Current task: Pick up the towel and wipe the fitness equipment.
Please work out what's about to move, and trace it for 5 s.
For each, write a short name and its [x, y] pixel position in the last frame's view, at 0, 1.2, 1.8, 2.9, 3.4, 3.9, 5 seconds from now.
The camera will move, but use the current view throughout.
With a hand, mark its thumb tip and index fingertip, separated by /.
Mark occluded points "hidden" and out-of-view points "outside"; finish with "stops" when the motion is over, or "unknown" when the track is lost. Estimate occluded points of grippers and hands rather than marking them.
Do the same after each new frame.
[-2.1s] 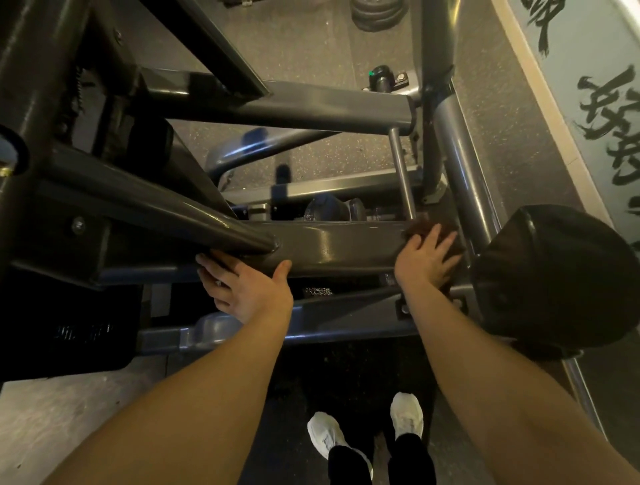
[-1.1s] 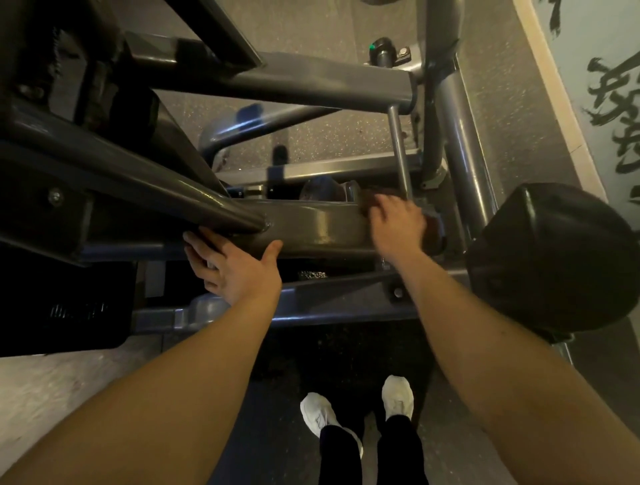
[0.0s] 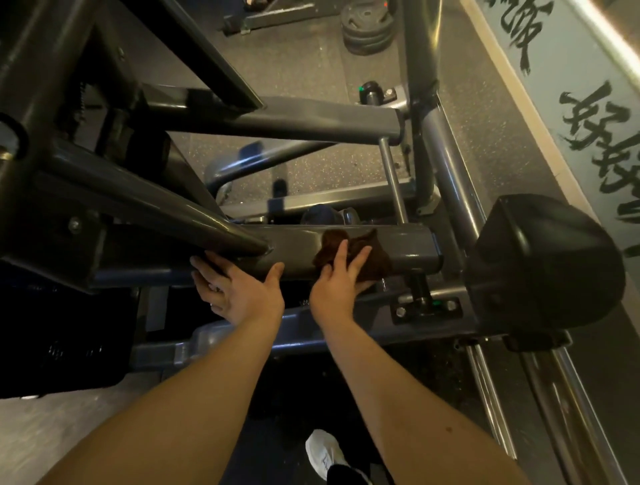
dark reddish-brown towel: [352, 254] [309, 260] [251, 326] [159, 250] [190, 223] [129, 272] [201, 290]
left hand: [280, 264]/[204, 253] [238, 279]/[203, 260] [235, 318]/[230, 302] [150, 249]/[149, 242] [187, 220]/[191, 208] [132, 283]/[126, 266] [232, 283]/[227, 287]
right hand: [328, 264]/[344, 241] [284, 267]/[277, 246] [240, 306]/[228, 306] [268, 270]/[264, 241] [272, 271]/[265, 241] [271, 270]/[264, 241] [313, 267]/[309, 247]

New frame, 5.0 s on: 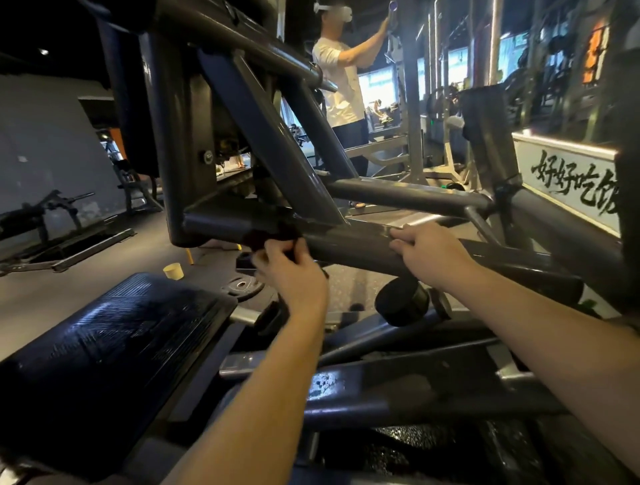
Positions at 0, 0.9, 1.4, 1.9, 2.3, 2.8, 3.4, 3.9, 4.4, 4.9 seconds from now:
dark reddish-brown towel: [272, 233] [466, 283] [371, 263] [441, 245] [362, 236] [432, 250] [348, 241] [390, 230] [439, 240] [443, 243]
left hand: [302, 242]/[297, 240] [366, 250]/[363, 236] [334, 254]/[319, 228] [337, 252]/[321, 227] [321, 249]/[298, 222] [320, 252]/[299, 224] [313, 256]/[304, 221] [360, 207]/[363, 177] [362, 215]/[359, 209] [364, 219]/[362, 215]
right hand: [393, 241]/[389, 229] [476, 283]/[480, 277] [376, 264]/[385, 261] [456, 242]/[460, 239] [374, 241]/[369, 221] [441, 267]/[441, 246] [361, 259]/[350, 246] [405, 231]/[397, 219] [451, 246]/[451, 230] [457, 253]/[458, 232]

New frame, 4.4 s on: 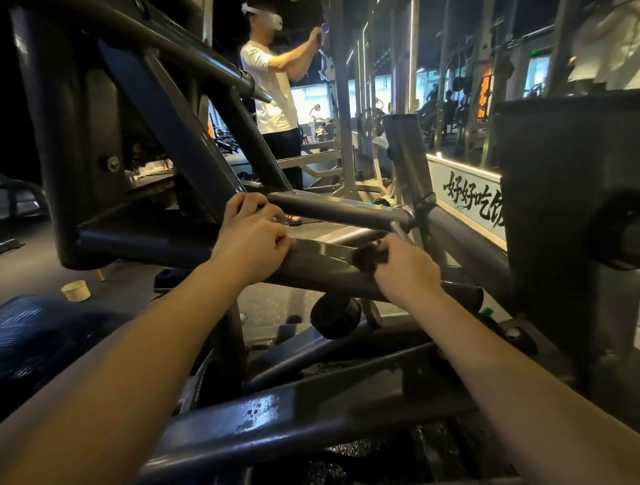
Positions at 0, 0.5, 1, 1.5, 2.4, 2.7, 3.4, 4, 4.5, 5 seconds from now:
dark reddish-brown towel: [367, 257] [371, 259] [338, 279] [324, 406] [278, 449] [285, 465] [377, 370] [340, 381] [341, 384] [334, 390]
left hand: [293, 232]/[291, 225] [296, 236]/[294, 232] [303, 263]/[309, 253] [303, 390]/[308, 391] [263, 390]/[262, 390] [267, 459]/[256, 393] [292, 424]/[282, 395] [297, 431]/[286, 389] [296, 432]/[285, 390] [301, 431]/[290, 399]
right hand: [378, 263]/[377, 247] [384, 269]/[383, 249] [357, 278]/[348, 268] [333, 356]/[325, 360] [312, 387]/[300, 391] [291, 449]/[304, 374] [357, 336]/[360, 315] [319, 416]/[311, 386] [316, 420]/[315, 394] [320, 424]/[318, 398]

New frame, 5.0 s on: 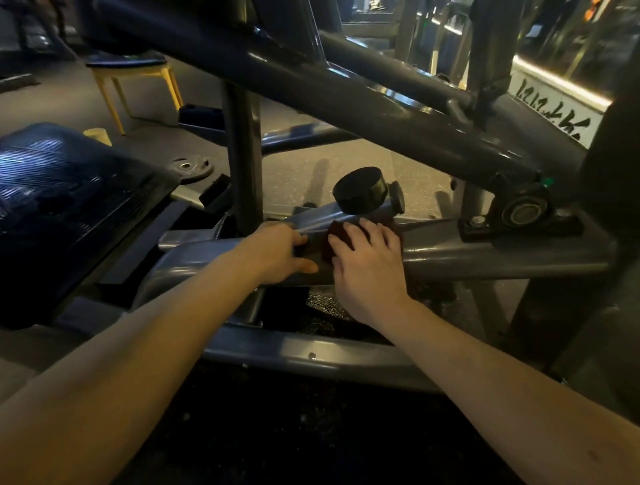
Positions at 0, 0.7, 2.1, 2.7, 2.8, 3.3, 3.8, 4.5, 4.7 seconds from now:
dark reddish-brown towel: [355, 236] [468, 252] [306, 241] [275, 239] [288, 242] [323, 233] [358, 223] [344, 267] [262, 279]
left hand: [316, 265]/[308, 241] [315, 267]/[302, 252] [279, 266]/[271, 260] [248, 266]/[249, 246] [242, 267]/[242, 242] [226, 271]/[222, 240] [220, 270]/[213, 237] [217, 272]/[215, 238] [210, 263]/[213, 236]
right hand: [337, 259]/[336, 243] [431, 275]/[458, 244] [292, 258]/[295, 245] [260, 254]/[267, 241] [282, 249]/[287, 237] [251, 241]/[263, 250] [345, 230]/[358, 222] [315, 273]/[349, 253] [239, 280]/[278, 266]

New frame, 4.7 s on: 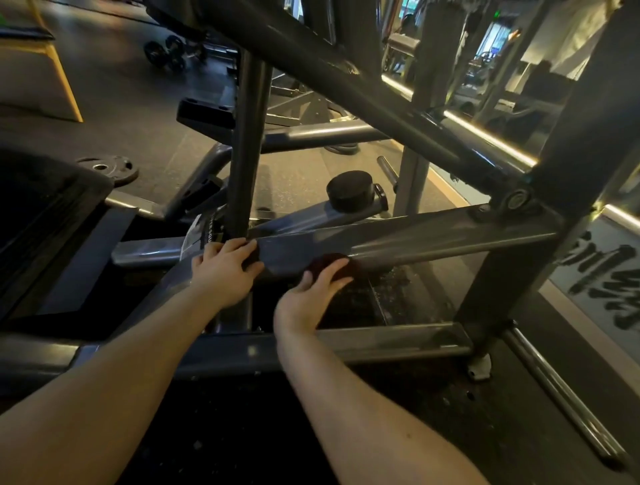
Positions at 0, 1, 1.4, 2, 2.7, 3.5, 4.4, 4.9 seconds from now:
dark reddish-brown towel: [329, 269] [364, 260] [299, 232] [322, 225] [274, 252] [224, 257] [238, 264] [176, 271]
left hand: [262, 261]/[254, 235] [259, 262]/[255, 236] [259, 263]/[248, 236] [233, 271]/[205, 247] [233, 273]/[205, 248] [230, 275]/[187, 262] [157, 301]/[157, 292] [151, 311]/[145, 302]
right hand: [307, 272]/[341, 256] [349, 270]/[376, 244] [296, 241]/[296, 239] [317, 222]/[324, 237] [260, 240]/[253, 236] [209, 250]/[192, 249] [248, 301]/[225, 266] [173, 280]/[171, 264]

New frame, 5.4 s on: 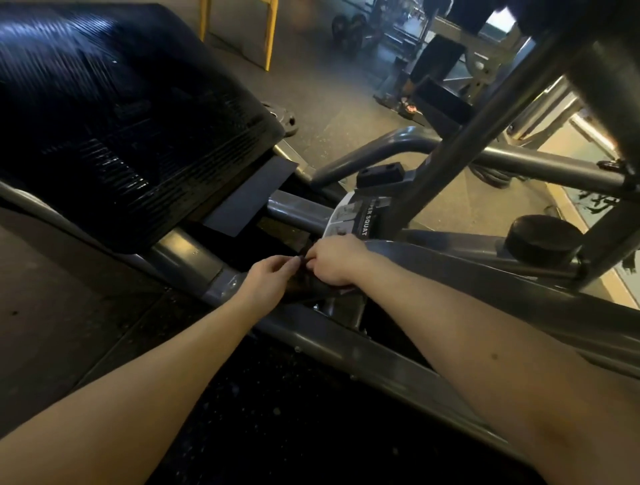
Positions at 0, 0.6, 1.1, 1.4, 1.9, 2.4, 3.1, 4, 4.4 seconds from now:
dark reddish-brown towel: [310, 270] [298, 243] [301, 269] [277, 269] [261, 275] [316, 268] [496, 216] [542, 227] [513, 234]
left hand: [297, 259]/[301, 260] [304, 237]/[301, 218] [307, 267]/[313, 251] [275, 273]/[283, 263] [263, 272]/[266, 264] [316, 253]/[325, 245] [507, 205]/[509, 186] [480, 185]/[462, 155] [474, 158]/[462, 129]
right hand: [308, 261]/[308, 263] [359, 247]/[351, 237] [360, 259]/[355, 246] [330, 272]/[344, 251] [328, 274]/[340, 256] [350, 254]/[350, 244] [508, 203]/[502, 190] [537, 238]/[523, 225] [528, 248]/[509, 235]

